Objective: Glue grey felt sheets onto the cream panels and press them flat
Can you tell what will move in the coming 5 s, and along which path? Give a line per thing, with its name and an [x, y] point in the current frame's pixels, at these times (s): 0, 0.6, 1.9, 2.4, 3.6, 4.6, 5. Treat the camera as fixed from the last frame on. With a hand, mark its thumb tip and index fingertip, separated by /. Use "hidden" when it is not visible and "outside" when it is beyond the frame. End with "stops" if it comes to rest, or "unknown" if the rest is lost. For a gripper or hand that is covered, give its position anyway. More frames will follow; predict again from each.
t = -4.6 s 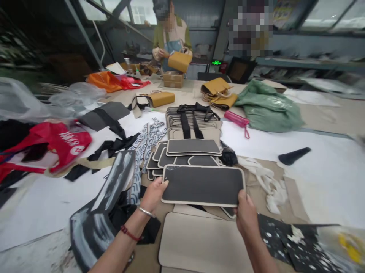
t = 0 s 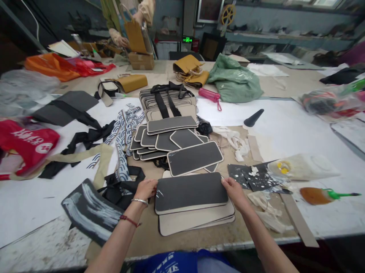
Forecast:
glue-coated grey felt sheet: [191, 191] [192, 197] [187, 198] [187, 198] [192, 196] stops
left hand: [158, 182]/[156, 185] [158, 185]/[156, 190] [158, 191]/[155, 196] [158, 192]/[155, 196] [157, 192]/[157, 195] [150, 198]/[153, 193] [152, 202]/[156, 191]
right hand: [222, 179]/[224, 185] [222, 188]/[224, 193] [223, 188]/[223, 191] [223, 187]/[223, 189] [220, 187]/[223, 190] stops

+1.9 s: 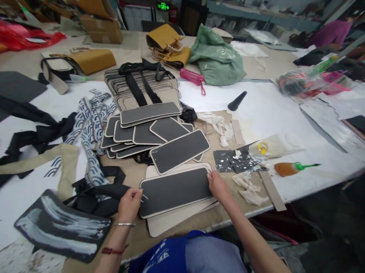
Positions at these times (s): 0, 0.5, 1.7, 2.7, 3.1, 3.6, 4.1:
left hand: [142, 190]/[140, 194] [142, 191]/[140, 195] [142, 190]/[142, 194] [134, 198]/[138, 192] [137, 202]/[141, 189] [139, 199]/[143, 191] [143, 198]/[144, 190]

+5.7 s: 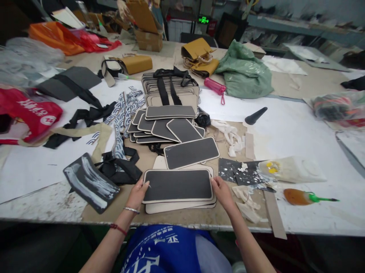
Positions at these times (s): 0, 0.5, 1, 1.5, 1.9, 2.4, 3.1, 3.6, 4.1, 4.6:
glue-coated grey felt sheet: [178, 185] [179, 185] [179, 188] [182, 184] [160, 177] [176, 180] [178, 185] stops
rounded cream panel: [178, 187] [179, 187] [179, 189] [182, 186] [161, 178] [176, 181] [178, 187] stops
left hand: [152, 182]/[151, 179] [152, 181]/[152, 181] [152, 182]/[152, 182] [152, 182]/[155, 178] [150, 179]/[151, 164] [150, 175]/[151, 168] [155, 181]/[153, 180] [155, 181]/[154, 179] [152, 182]/[153, 183] [152, 186]/[153, 184]
right hand: [212, 179]/[213, 185] [212, 188]/[215, 196] [213, 183]/[207, 184] [220, 180]/[204, 176] [221, 180]/[202, 181] [213, 189]/[210, 192] [208, 194]/[208, 198] [208, 190]/[210, 197] stops

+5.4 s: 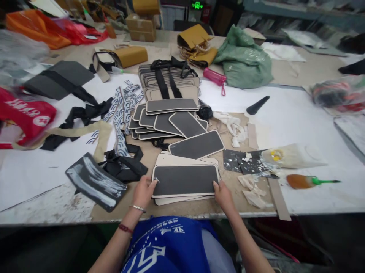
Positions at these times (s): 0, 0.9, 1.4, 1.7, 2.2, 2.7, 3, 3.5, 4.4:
left hand: [157, 180]/[155, 179] [179, 177]/[174, 164] stops
right hand: [216, 183]/[215, 186] [220, 183]/[221, 183] [216, 180]/[217, 181] [196, 185]/[197, 188] [217, 179]/[221, 184] [218, 177]/[221, 180] [217, 178]/[220, 180] [217, 178]/[219, 180] [217, 179]/[220, 184]

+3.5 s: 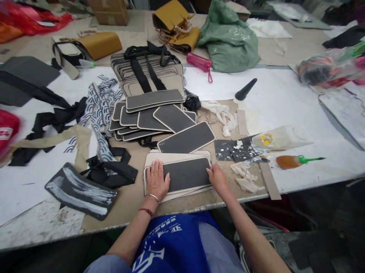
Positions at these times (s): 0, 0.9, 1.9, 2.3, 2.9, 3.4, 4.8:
left hand: [168, 174]/[162, 162] [168, 174]/[161, 162] [190, 192]/[186, 173] [190, 191]/[186, 173] [171, 200]/[173, 184] [172, 201]/[174, 189] [151, 186]/[153, 184]

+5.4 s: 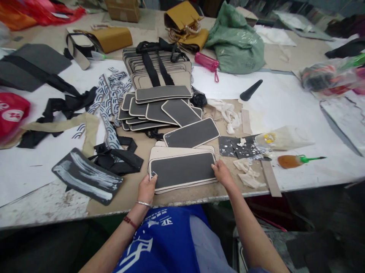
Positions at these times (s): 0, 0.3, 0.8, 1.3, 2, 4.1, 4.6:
glue-coated grey felt sheet: [183, 170] [183, 169] [179, 166] [178, 167] [180, 167] [171, 115] [171, 115]
rounded cream panel: [183, 171] [183, 171] [178, 168] [178, 169] [180, 168] [172, 116] [172, 116]
glue-coated grey felt sheet: [87, 176] [87, 176] [87, 176] [87, 176] [87, 176] [87, 176] [107, 176]
left hand: [158, 175]/[158, 174] [158, 175]/[159, 173] [147, 169]/[146, 173] [144, 173]/[142, 176] [177, 167]/[170, 154] [120, 103]/[117, 100] unknown
right hand: [213, 165]/[216, 167] [213, 165]/[216, 168] [206, 166]/[210, 171] stops

